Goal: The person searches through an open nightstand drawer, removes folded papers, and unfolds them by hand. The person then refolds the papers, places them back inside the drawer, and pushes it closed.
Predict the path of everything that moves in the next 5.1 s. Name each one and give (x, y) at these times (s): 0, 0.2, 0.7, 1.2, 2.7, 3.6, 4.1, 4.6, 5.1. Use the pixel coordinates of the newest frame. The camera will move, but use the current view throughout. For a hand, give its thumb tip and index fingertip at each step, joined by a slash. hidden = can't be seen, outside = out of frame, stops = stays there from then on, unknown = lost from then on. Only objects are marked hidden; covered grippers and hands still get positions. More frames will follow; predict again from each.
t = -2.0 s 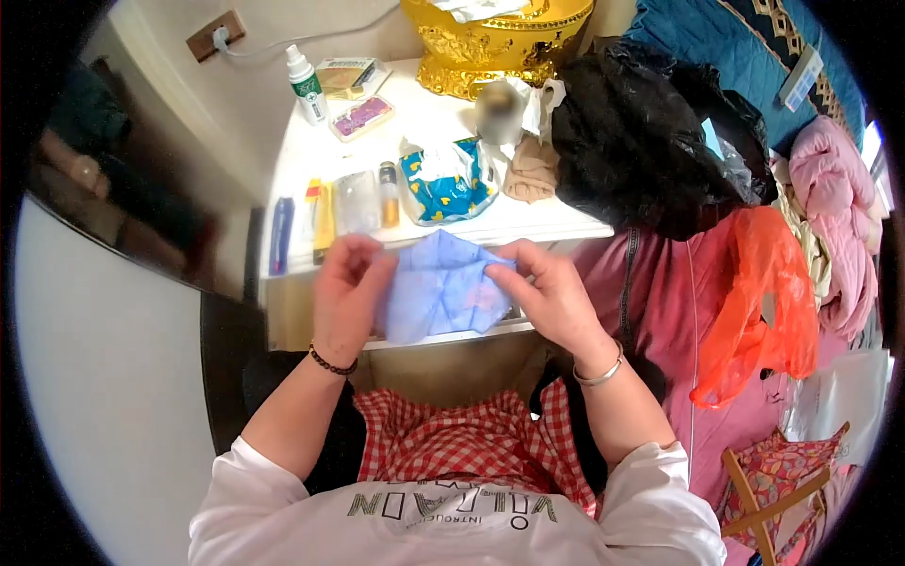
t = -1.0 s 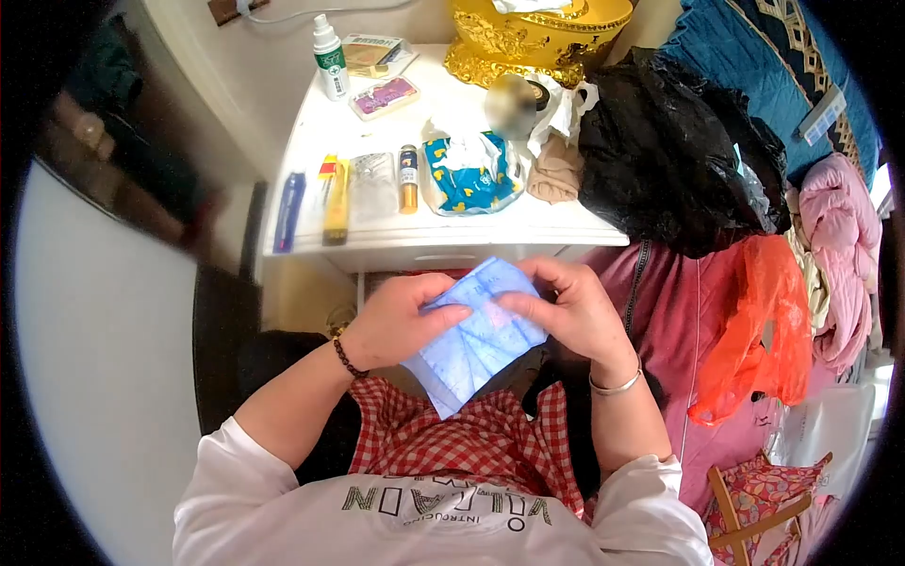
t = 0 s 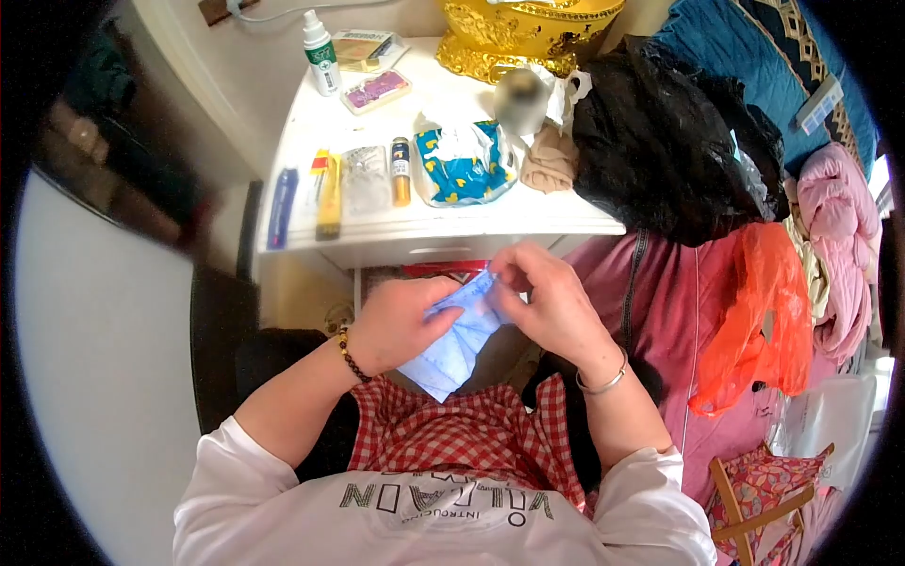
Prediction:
folded blue and white papers: (457, 337) (456, 339) (452, 337) (449, 343) (455, 339) (462, 258) (453, 261) stops
left hand: (456, 317)/(459, 298) (454, 315)/(458, 297) (451, 314)/(454, 298) (450, 315)/(454, 298) (457, 317)/(464, 297) (406, 240)/(416, 223) (403, 243)/(409, 229) stops
right hand: (503, 288)/(505, 271) (503, 288)/(503, 272) (497, 291)/(504, 281) (496, 299)/(499, 288) (482, 291)/(476, 282) (522, 231)/(509, 231) (516, 232)/(500, 232) (524, 232)/(517, 228) (530, 220)/(514, 219)

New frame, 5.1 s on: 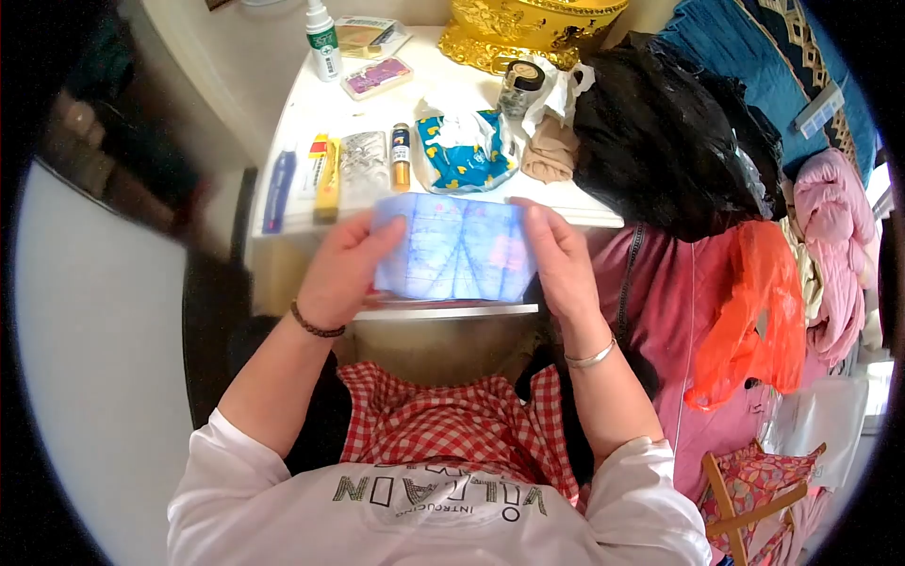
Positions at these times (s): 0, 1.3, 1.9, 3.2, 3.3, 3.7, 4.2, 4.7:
folded blue and white papers: (454, 249) (460, 248) (460, 248) (462, 229) (476, 214) (456, 222) (465, 278) (448, 271)
left hand: (396, 226)/(411, 217) (393, 208)/(399, 202) (390, 201)/(401, 202) (374, 182)/(383, 195) (361, 181)/(375, 200) (450, 255)/(448, 222) (449, 261)/(456, 255) (428, 229)/(442, 219)
right hand: (531, 208)/(514, 207) (524, 226)/(520, 220) (518, 228)/(505, 221) (513, 228)/(505, 226) (527, 219)/(520, 217) (511, 232)/(501, 227) (486, 257)/(482, 250) (472, 266)/(471, 270)

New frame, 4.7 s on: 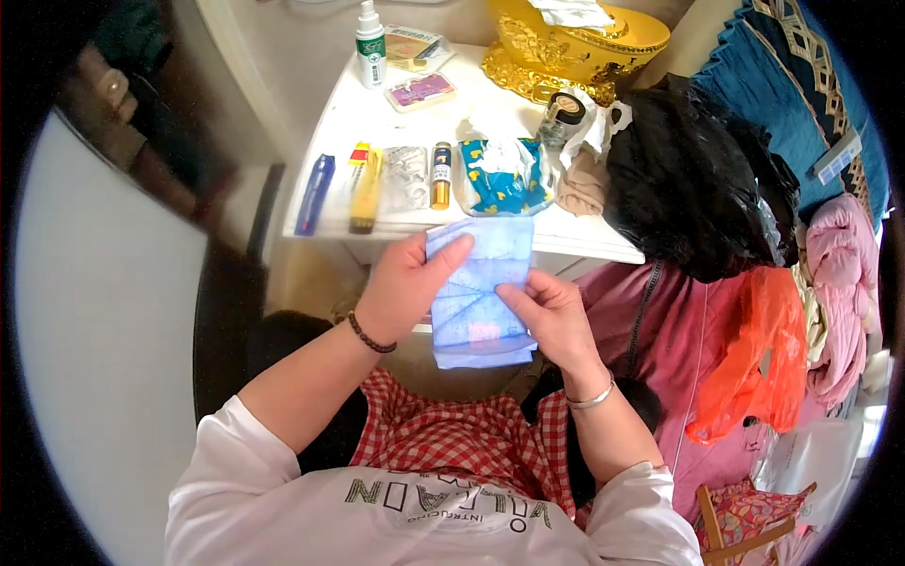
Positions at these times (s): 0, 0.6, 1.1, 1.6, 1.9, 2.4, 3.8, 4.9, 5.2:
folded blue and white papers: (481, 293) (502, 274) (498, 277) (501, 285) (495, 276) (502, 268) (489, 303) (493, 277) (486, 281)
left hand: (468, 251)/(480, 243) (459, 229)/(475, 235) (475, 270)/(487, 261) (468, 251)/(485, 241) (476, 272)/(483, 247) (473, 270)/(485, 256) (492, 325)/(493, 303) (483, 280)/(484, 272) (473, 283)/(478, 274)
right hand: (503, 290)/(501, 293) (520, 276)/(515, 277) (527, 273)/(517, 262) (542, 275)/(524, 277) (560, 251)/(545, 235) (527, 268)/(517, 259) (495, 302)/(497, 280) (518, 281)/(520, 272) (511, 289)/(513, 278)

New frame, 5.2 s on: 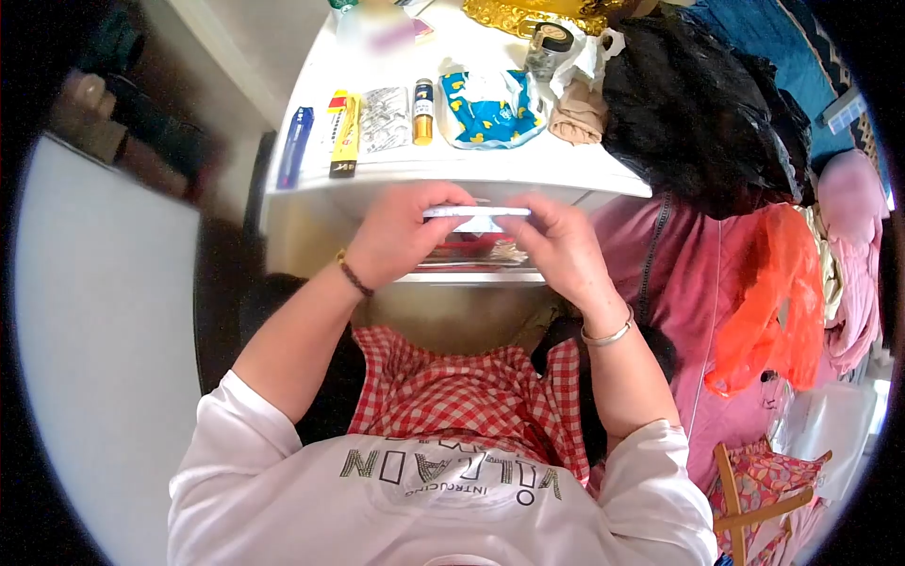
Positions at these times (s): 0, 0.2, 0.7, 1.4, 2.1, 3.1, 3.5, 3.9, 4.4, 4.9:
folded blue and white papers: (478, 216) (479, 208) (521, 198) (531, 204) (532, 211) (529, 213) (502, 234) hidden hidden hidden
red packaged polka-dot insoles: (467, 255) (467, 255) (467, 257) (456, 252) (460, 250) (460, 245) (451, 242) (451, 241) (449, 250) (449, 267)
left hand: (463, 218)/(468, 208) (455, 215)/(460, 206) (457, 272)/(457, 263) (435, 243)/(434, 239) (441, 253)/(433, 246) (425, 242)/(416, 237) (410, 231)/(410, 225) (411, 238)/(416, 231) (432, 270)/(431, 260) (429, 313)/(440, 290)
right hand: (505, 223)/(508, 212) (510, 214)/(515, 202) (539, 205)/(545, 195) (547, 208)/(555, 197) (550, 211)/(559, 209) (545, 212)/(555, 212) (513, 232)/(519, 230) (497, 258)/(495, 258) (500, 260)/(499, 262) (495, 284)/(497, 287)

